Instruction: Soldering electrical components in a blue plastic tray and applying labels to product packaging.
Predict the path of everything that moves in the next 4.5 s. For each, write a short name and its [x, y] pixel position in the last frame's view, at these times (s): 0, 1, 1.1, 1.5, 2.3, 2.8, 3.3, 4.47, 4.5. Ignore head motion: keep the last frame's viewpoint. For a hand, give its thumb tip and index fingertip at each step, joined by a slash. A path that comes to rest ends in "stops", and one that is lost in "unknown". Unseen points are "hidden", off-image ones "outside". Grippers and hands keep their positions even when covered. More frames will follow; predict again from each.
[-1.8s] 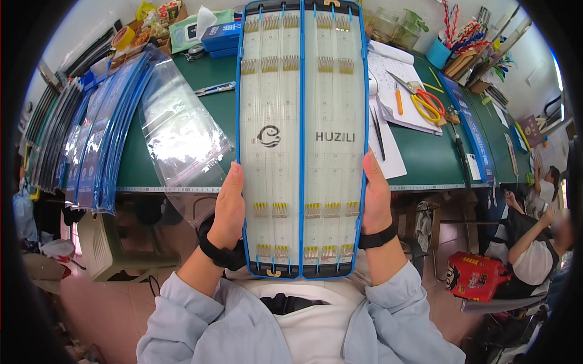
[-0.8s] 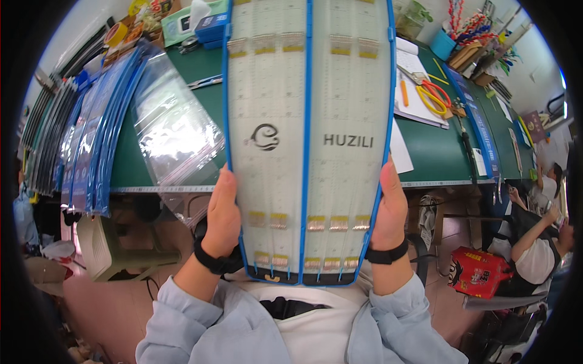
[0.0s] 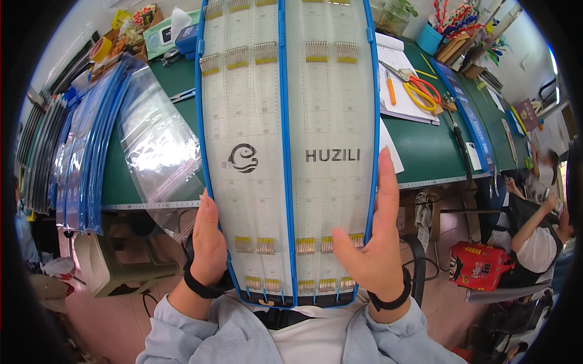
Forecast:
blue plastic HUZILI tray: [286, 157] [285, 153] [282, 149] [274, 146] [269, 147] [272, 147] stops
black soldering iron: [460, 142] [460, 142] [460, 142] [460, 142] [460, 142] [460, 134] [464, 133] [474, 139] [474, 139]
left hand: [198, 197]/[231, 184] [202, 194]/[228, 180] [208, 190]/[232, 177] [209, 181]/[238, 174] [210, 183]/[236, 173] [211, 183]/[235, 174] [214, 182]/[236, 174] [217, 189]/[231, 173] [217, 189]/[231, 174]
right hand: [341, 224]/[381, 153] [346, 223]/[374, 153] [353, 217]/[371, 156] [351, 225]/[350, 182] [466, 139]/[455, 133] [472, 146]/[464, 137] [477, 146]/[471, 138] [476, 139]/[472, 141] [477, 139]/[472, 141]

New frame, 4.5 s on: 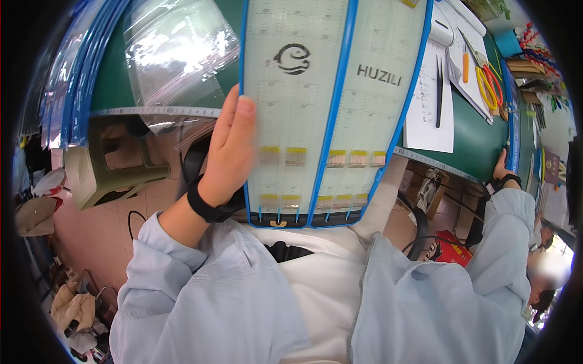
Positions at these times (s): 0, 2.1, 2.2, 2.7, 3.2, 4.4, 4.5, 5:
blue plastic HUZILI tray: [342, 70] [330, 61] [330, 61] [332, 61] [333, 61] [335, 62] [336, 62] [341, 65]
black soldering iron: [507, 155] [420, 261] [420, 261] [420, 262] [420, 261] [422, 263] [422, 264] [399, 269]
left hand: [246, 99]/[268, 82] [241, 88]/[248, 66] [241, 88]/[248, 67] [244, 90]/[250, 65] [243, 89]/[250, 66] [242, 90]/[254, 68] [241, 88]/[252, 68] [248, 92]/[260, 67]
right hand: [506, 154]/[501, 152] [396, 250]/[412, 239] [396, 250]/[412, 238] [396, 252]/[413, 241] [396, 250]/[412, 240] [405, 256]/[421, 245] [403, 265]/[417, 247] [374, 263]/[394, 251]

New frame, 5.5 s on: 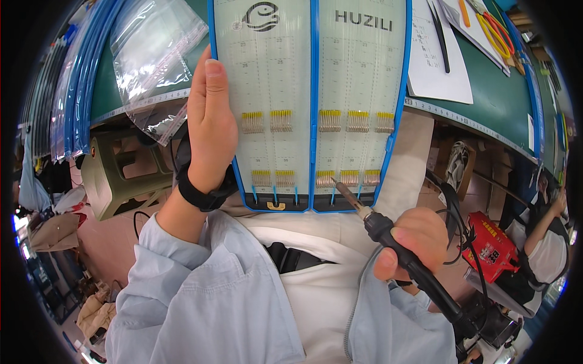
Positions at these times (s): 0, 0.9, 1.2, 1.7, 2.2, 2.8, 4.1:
blue plastic HUZILI tray: [314, 20] [315, 20] [314, 21] [318, 22] hidden hidden [318, 33]
black soldering iron: [407, 259] [410, 258] [456, 237] [467, 228] [416, 249] [396, 260] [446, 239]
right hand: [375, 245]/[397, 232] [378, 250]/[401, 235] [437, 246]/[459, 212] [458, 228]/[472, 204] [378, 253]/[415, 224] [350, 250]/[370, 234] [422, 238]/[445, 213]

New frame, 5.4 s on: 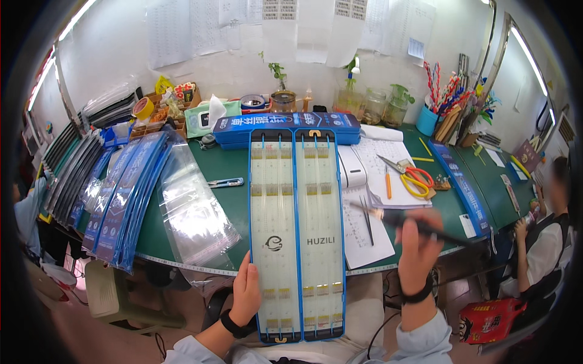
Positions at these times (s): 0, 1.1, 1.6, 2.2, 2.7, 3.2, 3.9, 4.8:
black soldering iron: [414, 225] [369, 136] [372, 136] [368, 139] [364, 138] stops
right hand: [402, 226]/[408, 218] [347, 136]/[351, 133] [353, 136]/[357, 134] [348, 141]/[353, 137] [345, 138]/[349, 133] stops

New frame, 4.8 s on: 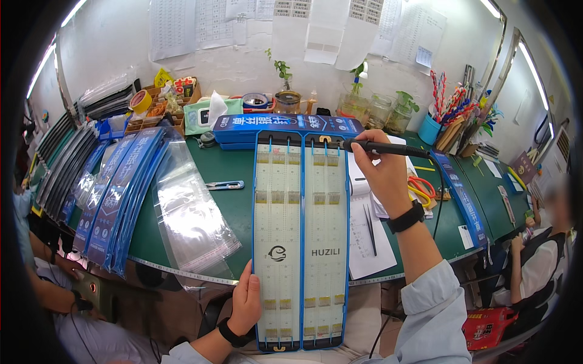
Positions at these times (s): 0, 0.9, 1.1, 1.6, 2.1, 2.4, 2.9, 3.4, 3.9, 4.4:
black soldering iron: [375, 147] [374, 148] [374, 146] [395, 149] [390, 149] [389, 148] [336, 149] [332, 144] stops
right hand: [356, 147]/[360, 142] [355, 149]/[360, 144] [355, 147]/[359, 142] [375, 145]/[380, 143] [370, 146]/[375, 144] [370, 146]/[375, 143] [321, 150]/[325, 142] [321, 145]/[325, 138] [320, 150]/[324, 142] [317, 149]/[321, 140]

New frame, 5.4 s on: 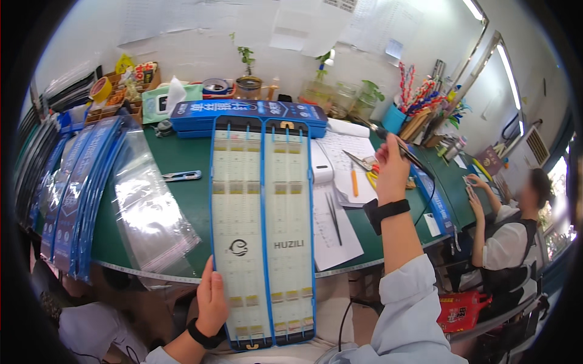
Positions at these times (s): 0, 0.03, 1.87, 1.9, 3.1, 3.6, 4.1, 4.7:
black soldering iron: [397, 146] [404, 151] [415, 215] stops
black tweezers: [334, 219] [334, 219] [337, 142] [335, 141] [324, 163] [304, 163] [325, 267] [287, 159]
right hand: [388, 135]/[387, 136] [397, 141]/[394, 143] [330, 141]/[333, 138] [327, 141]/[331, 138] [325, 163]/[324, 158] [303, 163]/[306, 162] [317, 274]/[322, 270] [285, 160]/[291, 160]

